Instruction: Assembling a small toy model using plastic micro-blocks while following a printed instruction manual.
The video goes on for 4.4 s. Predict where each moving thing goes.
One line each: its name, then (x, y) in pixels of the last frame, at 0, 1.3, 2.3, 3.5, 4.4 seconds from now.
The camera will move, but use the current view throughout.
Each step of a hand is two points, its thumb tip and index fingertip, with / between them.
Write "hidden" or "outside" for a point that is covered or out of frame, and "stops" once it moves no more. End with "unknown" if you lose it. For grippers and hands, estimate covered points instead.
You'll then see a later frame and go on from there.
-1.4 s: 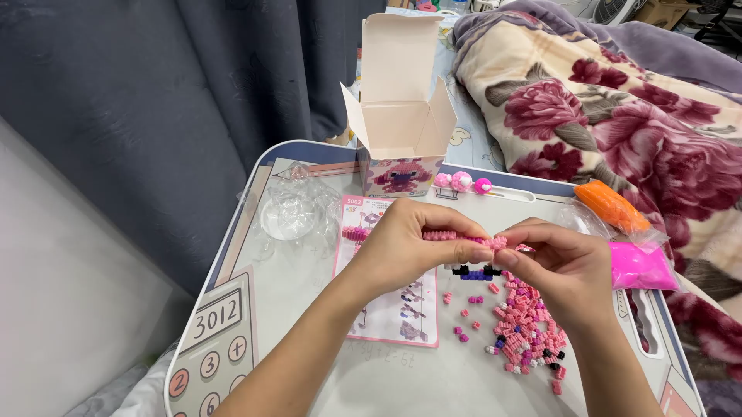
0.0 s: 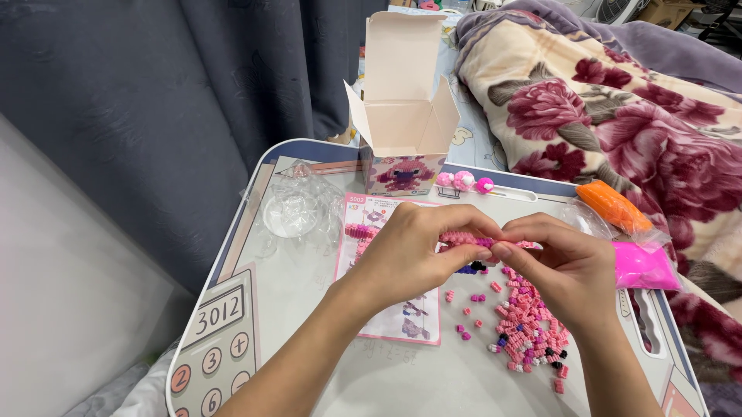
partly built pink micro-block frame: (473, 251) (470, 270) stops
small pink micro-block: (501, 246) (488, 242) (489, 245) (488, 246) (482, 248)
left hand: (487, 251)/(499, 239) (480, 255)/(483, 248) (487, 256)/(489, 255) (481, 253)/(480, 257) (475, 251)/(475, 258)
right hand: (500, 251)/(499, 242) (488, 245)/(485, 239) (498, 249)/(491, 244) (498, 248)/(487, 246) (489, 252)/(483, 249)

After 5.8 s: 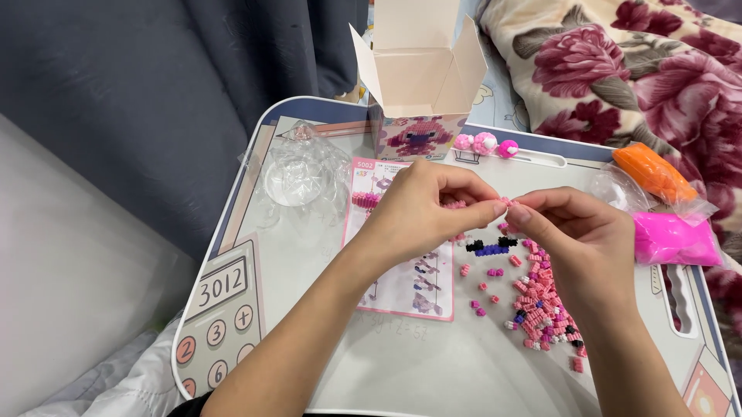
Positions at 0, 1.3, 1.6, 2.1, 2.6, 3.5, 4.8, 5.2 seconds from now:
partly built pink micro-block frame: (485, 225) (483, 204) (482, 201) (486, 207) (482, 209) stops
small pink micro-block: (507, 203) (509, 185) (509, 186) (510, 186) (504, 188) stops
left hand: (504, 208)/(499, 221) (473, 186)/(477, 168) (469, 182)/(474, 166) (482, 199)/(478, 183) (467, 217)/(482, 177) (473, 220)/(484, 184) (465, 213)/(479, 178) (467, 215)/(479, 177)
right hand: (510, 214)/(513, 207) (522, 210)/(509, 189) (508, 237)/(493, 208) (513, 238)/(496, 207) (512, 245)/(500, 207) (505, 254)/(488, 225) (518, 237)/(505, 247) (519, 238)/(504, 244)

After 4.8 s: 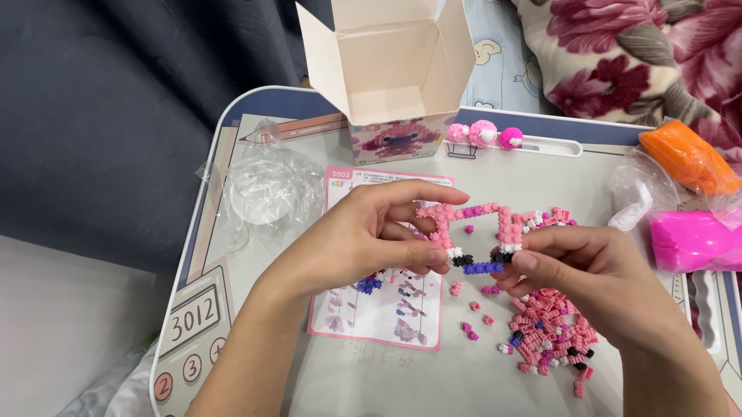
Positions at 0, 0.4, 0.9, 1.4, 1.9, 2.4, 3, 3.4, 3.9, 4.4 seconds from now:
partly built pink micro-block frame: (475, 237) (474, 238) (474, 238) (474, 239) (473, 239) (473, 240) (475, 240) (479, 257) stops
small pink micro-block: (501, 208) (499, 209) (499, 210) (499, 211) (499, 213) (500, 214) (501, 215) (509, 236) stops
left hand: (445, 260)/(467, 205) (447, 263)/(466, 203) (445, 262)/(467, 205) (445, 261)/(467, 205) (445, 258)/(467, 205) (444, 257)/(468, 204) (445, 257)/(470, 204) (452, 275)/(479, 224) stops
right hand: (517, 259)/(503, 268) (518, 259)/(501, 263) (514, 259)/(501, 270) (513, 261)/(501, 275) (511, 266)/(501, 277) (509, 267)/(496, 279) (508, 268)/(491, 277) (509, 256)/(508, 209) (483, 262)/(469, 247) (498, 256)/(485, 248)

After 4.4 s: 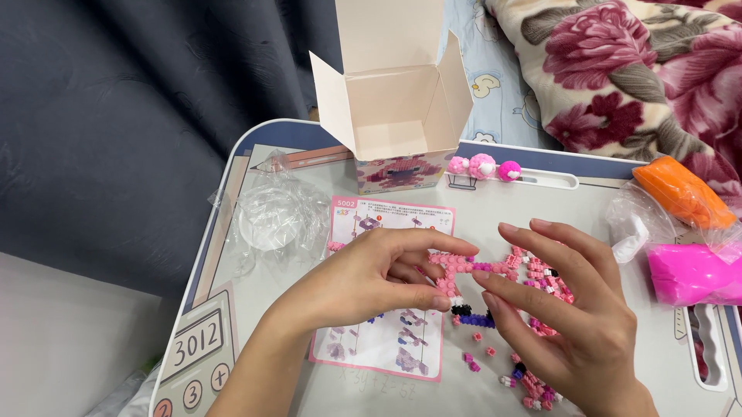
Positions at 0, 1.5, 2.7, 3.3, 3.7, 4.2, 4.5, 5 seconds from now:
partly built pink micro-block frame: (473, 287) (479, 287) (486, 300) (481, 303) (477, 301) (500, 331) (482, 337) (461, 318)
small pink micro-block: (506, 268) (509, 267) (513, 269) (508, 284) (503, 282) (515, 264) (551, 257) hidden
left hand: (453, 301)/(479, 255) (450, 303)/(478, 255) (494, 299)/(497, 297) (501, 307)/(483, 310) (496, 303)/(481, 309) (524, 337)/(517, 326) (501, 343)/(501, 332) (477, 316)/(481, 302)
right hand: (496, 286)/(482, 278) (548, 258)/(527, 258) (516, 284)/(509, 281) (506, 292)/(504, 286) (498, 293)/(499, 288) (512, 274)/(515, 272) (554, 262)/(554, 268) (562, 373)/(551, 359)

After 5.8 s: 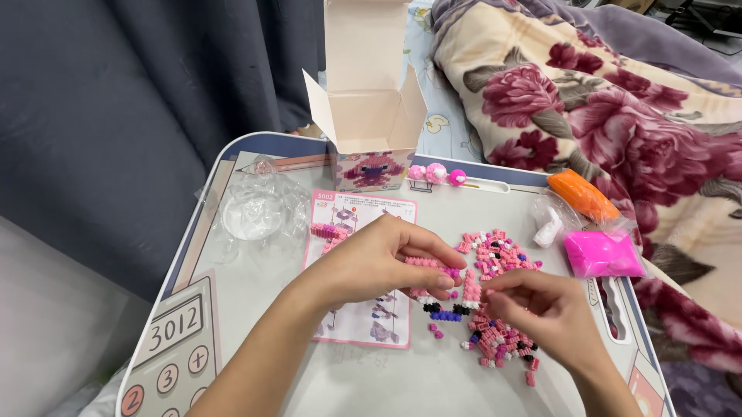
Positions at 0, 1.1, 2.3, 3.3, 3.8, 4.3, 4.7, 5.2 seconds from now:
partly built pink micro-block frame: (445, 290) (455, 272) (469, 256) (483, 264) (471, 266) stops
small pink micro-block: (487, 292) (503, 267) (508, 246) (504, 240) (486, 245) stops
left hand: (449, 281)/(466, 270) (444, 250)/(470, 244) (460, 257)/(458, 227) (455, 236)/(473, 221) (476, 260)/(481, 261) (480, 258)/(485, 259) stops
right hand: (490, 299)/(484, 293) (504, 283)/(506, 253) (510, 253)/(517, 241) (511, 244)/(503, 230) (493, 249)/(486, 237) stops

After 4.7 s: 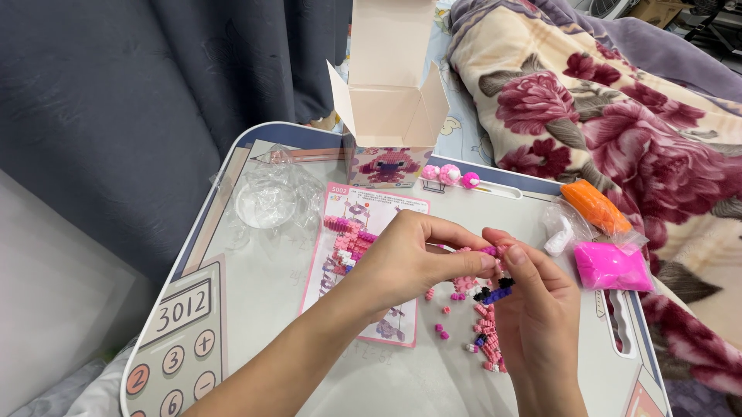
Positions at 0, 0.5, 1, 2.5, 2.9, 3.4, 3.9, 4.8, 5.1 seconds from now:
partly built pink micro-block frame: (487, 273) (486, 273) (481, 269) (478, 260) (480, 272) (479, 277) (480, 278) (444, 235) (447, 231)
left hand: (499, 262)/(502, 264) (499, 262)/(499, 262) (495, 259)/(496, 263) (499, 256)/(504, 254) (496, 257)/(499, 261) (494, 259)/(493, 267) (496, 261)/(499, 267) (463, 232)/(458, 231) (465, 232)/(462, 237)
right hand: (511, 251)/(496, 239) (510, 251)/(495, 241) (504, 248)/(499, 240) (516, 263)/(507, 235) (522, 263)/(515, 239) (515, 265)/(509, 243) (513, 266)/(510, 248) (475, 239)/(467, 239) (477, 236)/(474, 235)

